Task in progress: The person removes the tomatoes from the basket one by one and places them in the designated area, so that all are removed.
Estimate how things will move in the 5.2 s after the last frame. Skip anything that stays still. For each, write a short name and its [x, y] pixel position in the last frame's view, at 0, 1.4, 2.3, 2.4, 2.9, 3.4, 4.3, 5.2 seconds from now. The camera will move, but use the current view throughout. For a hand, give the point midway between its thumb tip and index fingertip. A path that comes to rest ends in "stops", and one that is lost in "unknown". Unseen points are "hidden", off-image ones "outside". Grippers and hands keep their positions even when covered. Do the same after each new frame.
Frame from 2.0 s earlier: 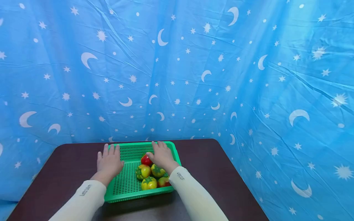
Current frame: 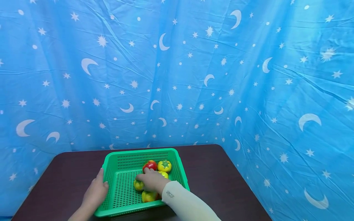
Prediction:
yellow-red tomato with green stem: [140, 185] [161, 148] [182, 146] [183, 148] [185, 154] [185, 158] [184, 164] [185, 165]
right hand: [133, 186] [155, 149] [177, 146] [179, 147] [181, 154] [181, 158] [179, 164] [183, 162]

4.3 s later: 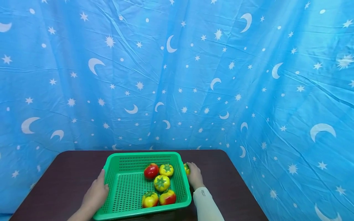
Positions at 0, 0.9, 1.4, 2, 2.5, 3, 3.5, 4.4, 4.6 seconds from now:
right hand: [181, 169] [186, 166] [186, 157] [171, 148] [158, 151] [151, 158] [150, 165] [149, 181] [149, 182]

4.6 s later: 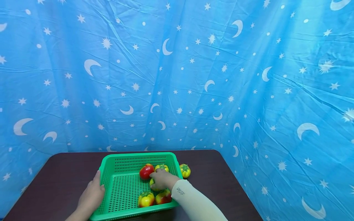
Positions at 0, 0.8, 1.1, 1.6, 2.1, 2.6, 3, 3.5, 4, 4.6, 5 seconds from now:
yellow-red tomato with green stem: [161, 169] [161, 169] [160, 170] [160, 169] [160, 169] [160, 169] [162, 164] [162, 160] [163, 155] [175, 148] [185, 151]
right hand: [145, 183] [151, 170] [153, 168] [153, 169] [153, 171] [153, 171] [155, 166] [155, 160] [156, 155] [169, 148] [179, 150]

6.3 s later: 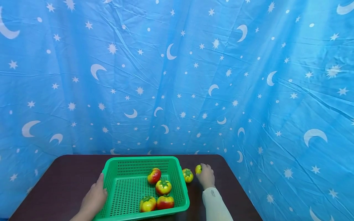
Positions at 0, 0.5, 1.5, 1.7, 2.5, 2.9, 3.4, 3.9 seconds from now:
right hand: [195, 170] [194, 172] [193, 175] [194, 175] [195, 175] [195, 174] [196, 170] [191, 161]

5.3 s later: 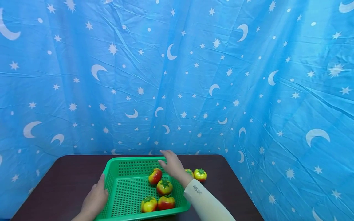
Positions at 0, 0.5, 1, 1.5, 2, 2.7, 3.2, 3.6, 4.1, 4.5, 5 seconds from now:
red and yellow tomato: [155, 176] [155, 176] [155, 176] [153, 178] [153, 177] [153, 177] [154, 177] [155, 178] [155, 175] [155, 172] [157, 166]

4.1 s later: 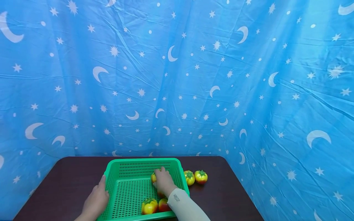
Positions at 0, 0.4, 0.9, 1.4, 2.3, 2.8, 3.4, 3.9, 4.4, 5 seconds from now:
red and yellow tomato: [156, 176] [156, 174] [157, 167] [163, 163] [180, 158] [190, 162] [195, 168] [195, 174] [195, 177] [196, 182]
right hand: [149, 178] [148, 176] [150, 169] [156, 164] [174, 159] [184, 162] [189, 169] [189, 174] [189, 176] [189, 182]

